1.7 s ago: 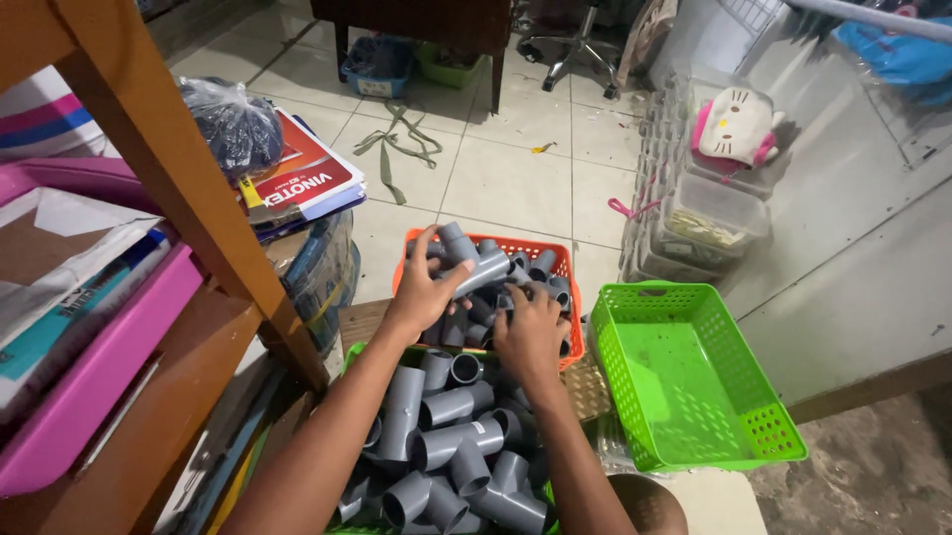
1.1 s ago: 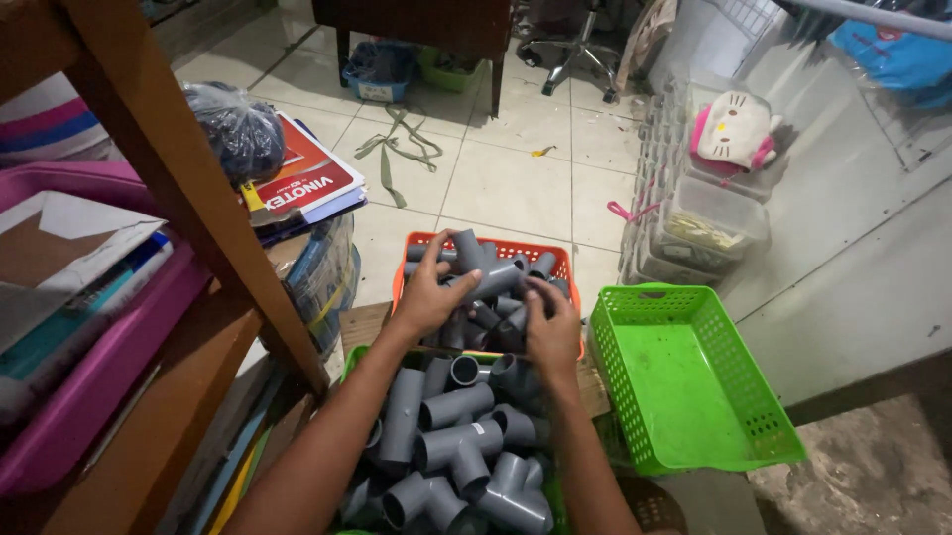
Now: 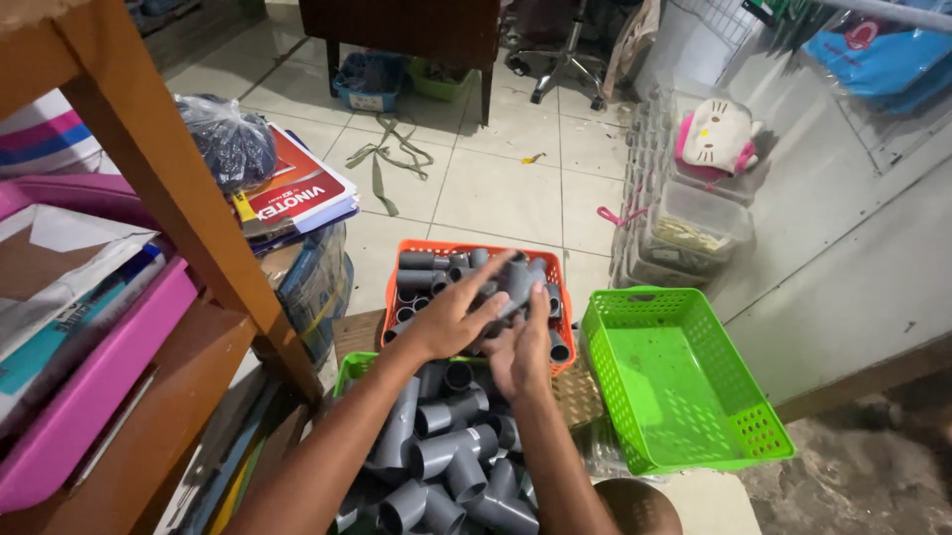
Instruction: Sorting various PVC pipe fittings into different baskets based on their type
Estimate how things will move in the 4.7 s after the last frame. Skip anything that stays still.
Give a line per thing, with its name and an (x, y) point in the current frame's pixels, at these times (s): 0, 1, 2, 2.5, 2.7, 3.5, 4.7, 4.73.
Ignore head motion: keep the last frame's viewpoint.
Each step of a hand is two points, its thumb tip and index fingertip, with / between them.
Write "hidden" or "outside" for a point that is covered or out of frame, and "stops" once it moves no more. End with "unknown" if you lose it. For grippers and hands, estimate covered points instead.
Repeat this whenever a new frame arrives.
gray PVC tee fitting: (515, 285) (662, 359) (653, 376) stops
left hand: (505, 301)/(514, 256) (350, 443)/(345, 392) (476, 282)/(476, 275) (487, 301)/(483, 289) (476, 297)/(469, 286) (487, 307)/(482, 288) (472, 292)/(455, 266) (477, 296)/(461, 270)
right hand: (540, 287)/(535, 279) (637, 362)/(674, 329) (496, 341)/(499, 325) (536, 305)/(538, 306) (559, 299)/(550, 300) (541, 305)/(526, 279) (523, 320)/(515, 293) (528, 321)/(518, 295)

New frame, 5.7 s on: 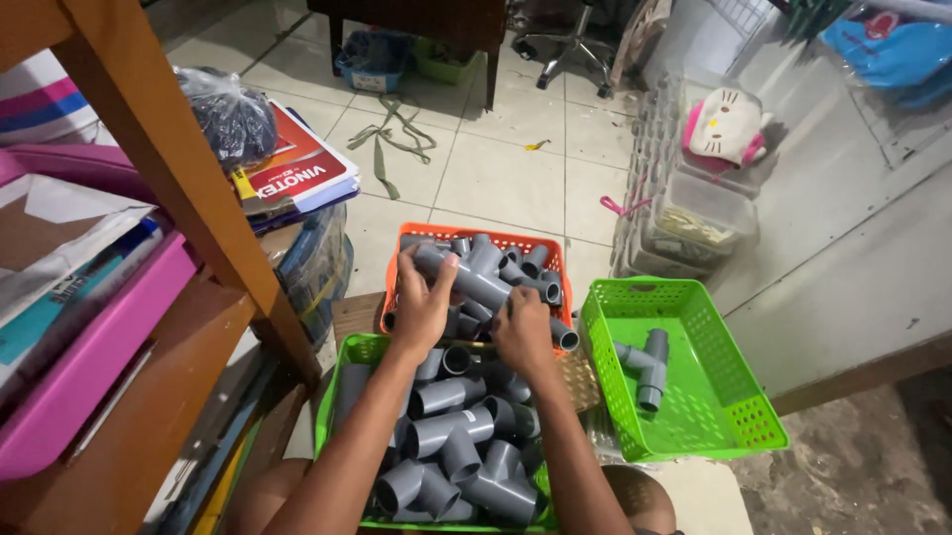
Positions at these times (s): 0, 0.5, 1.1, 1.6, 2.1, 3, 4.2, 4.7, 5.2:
gray PVC tee fitting: (476, 278) (470, 285) (467, 287) (464, 291) (463, 302) (469, 302) (460, 291) stops
left hand: (460, 253)/(432, 245) (443, 255)/(424, 246) (436, 255)/(419, 245) (429, 258)/(415, 247) (441, 263)/(420, 235) (458, 274)/(449, 240) (493, 288)/(434, 221) (472, 280)/(428, 223) (459, 272)/(417, 224)
right hand: (504, 308)/(506, 298) (484, 324)/(495, 289) (489, 317)/(496, 295) (483, 318)/(494, 300) (529, 298)/(539, 284) (520, 300)/(519, 289) (518, 292)/(511, 276) (472, 320)/(490, 294) (471, 318)/(489, 290)

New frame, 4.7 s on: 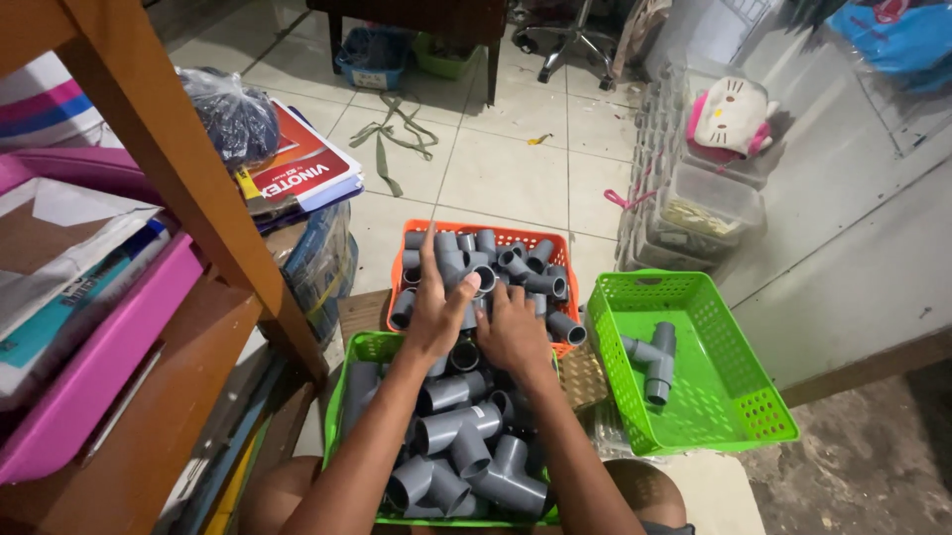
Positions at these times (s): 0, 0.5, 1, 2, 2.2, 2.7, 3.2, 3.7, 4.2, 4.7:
gray PVC tee fitting: (466, 285) (460, 281) (462, 282) (431, 281) (428, 287) (436, 285) (462, 279) stops
short gray PVC pipe piece: hidden hidden hidden (482, 294) (478, 307) (472, 311) hidden hidden hidden hidden
left hand: (477, 275)/(431, 219) (464, 268)/(420, 221) (473, 270)/(428, 220) (439, 250)/(374, 236) (432, 246)/(366, 244) (431, 237)/(372, 239) (482, 272)/(421, 230) (469, 265)/(412, 237) (486, 269)/(412, 240) (489, 261)/(418, 248)
right hand: (477, 315)/(494, 290) (475, 313)/(494, 286) (474, 311)/(492, 290) (505, 299)/(490, 284) (495, 310)/(489, 294) (477, 331)/(492, 310) (464, 340)/(484, 316) (457, 352)/(493, 273) (470, 335)/(507, 262) (492, 328)/(508, 262)

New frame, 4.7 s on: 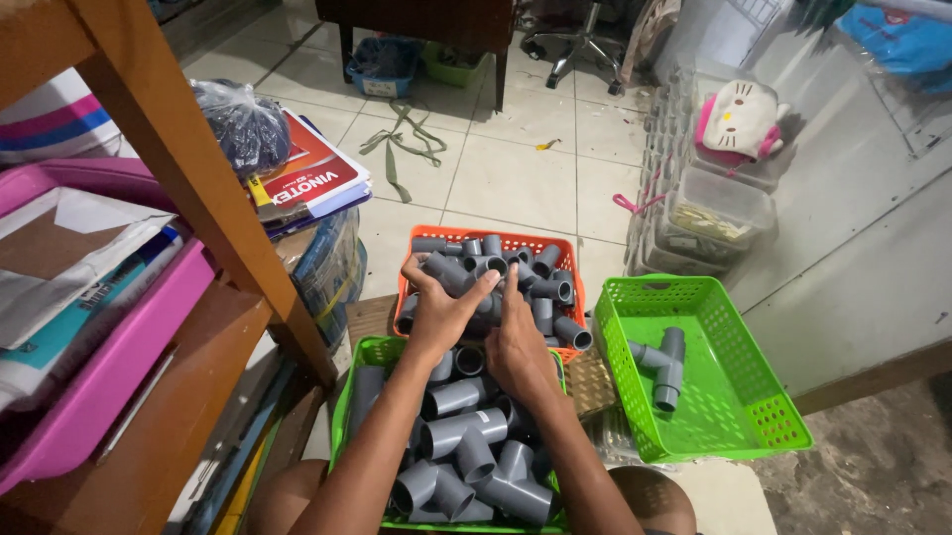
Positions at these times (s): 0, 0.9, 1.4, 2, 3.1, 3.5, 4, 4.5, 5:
gray PVC tee fitting: (472, 285) (503, 296) (662, 302) (684, 364) (671, 370) stops
gray PVC tee fitting: hidden hidden (532, 371) (532, 371) (541, 361) (505, 308) (495, 291) (493, 289) (477, 277)
short gray PVC pipe piece: hidden (574, 333) (574, 333) (574, 333) (574, 333) (571, 329) (567, 326) (573, 329) (536, 298)
left hand: (496, 266)/(426, 254) (473, 274)/(480, 257) (488, 282)/(495, 264) (499, 286)/(505, 274) (513, 299)/(514, 292) (516, 301)/(513, 288) (505, 283)/(486, 270) (505, 282)/(486, 270) (474, 266)/(460, 259)
right hand: (499, 333)/(515, 267) (484, 319)/(556, 258) (628, 331)/(704, 293) (667, 384)/(722, 353) (551, 381)/(555, 343) (515, 342)/(521, 296) (553, 332)/(565, 293) (565, 341)/(566, 315) (536, 300)/(542, 282)

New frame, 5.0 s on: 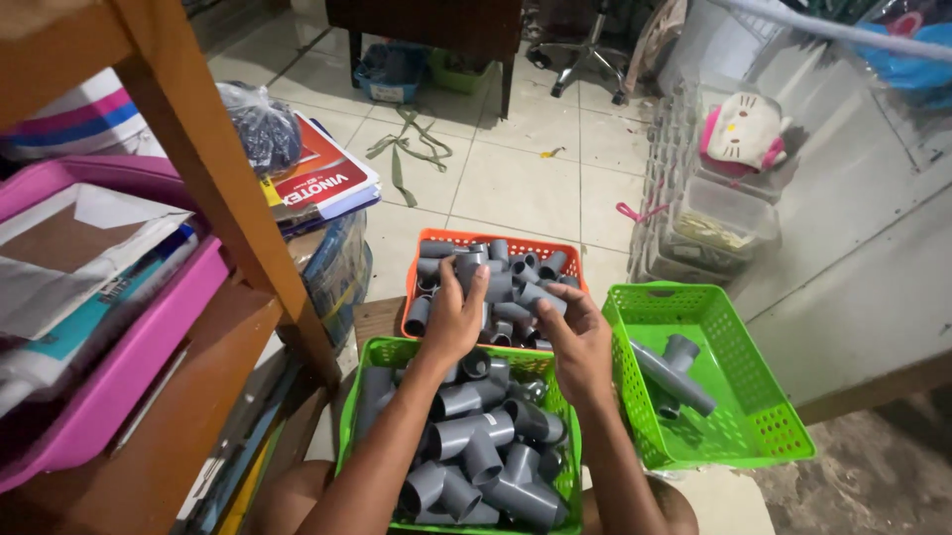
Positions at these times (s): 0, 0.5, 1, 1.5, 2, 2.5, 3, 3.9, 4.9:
gray PVC tee fitting: (483, 278) (489, 286) (499, 289) (500, 281) (512, 290) (501, 294) (498, 295) (515, 296) (500, 287)
short gray PVC pipe piece: hidden hidden hidden hidden hidden (565, 283) (546, 297) hidden hidden
left hand: (482, 267)/(467, 260) (486, 268)/(469, 257) (499, 278)/(488, 264) (493, 278)/(474, 258) (523, 313)/(510, 261) (499, 288)/(471, 256) (504, 287)/(471, 254) (486, 273)/(481, 270) (482, 269)/(454, 246)
right hand: (542, 302)/(548, 285) (537, 302)/(532, 284) (525, 301)/(533, 262) (492, 319)/(556, 255) (541, 309)/(532, 258) (562, 292)/(573, 277) (565, 288)/(552, 286) (506, 312)/(578, 254) (536, 324)/(547, 297)

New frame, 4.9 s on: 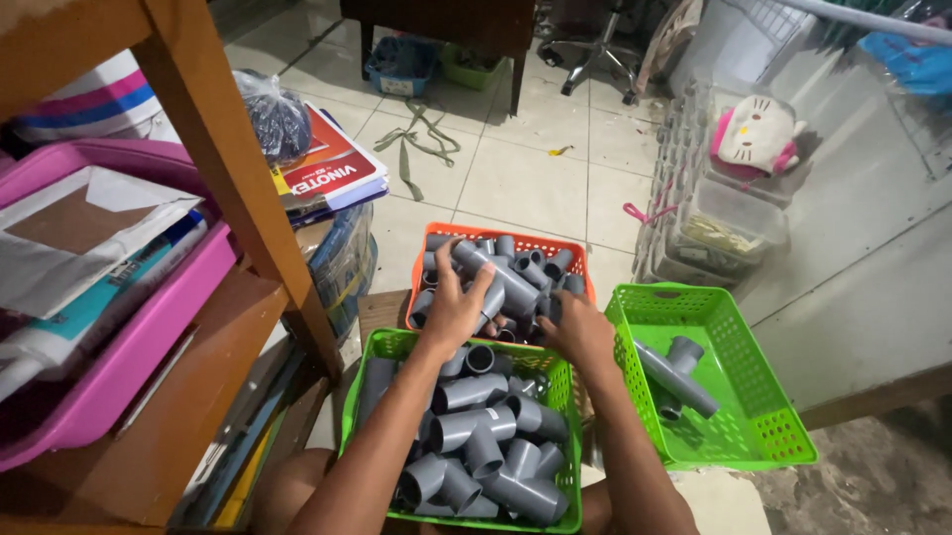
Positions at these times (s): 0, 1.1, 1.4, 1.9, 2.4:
right hand: (540, 324)/(552, 297) (563, 296)/(560, 276) (572, 301)/(575, 280) (549, 295)/(561, 267) (490, 326)/(552, 266)

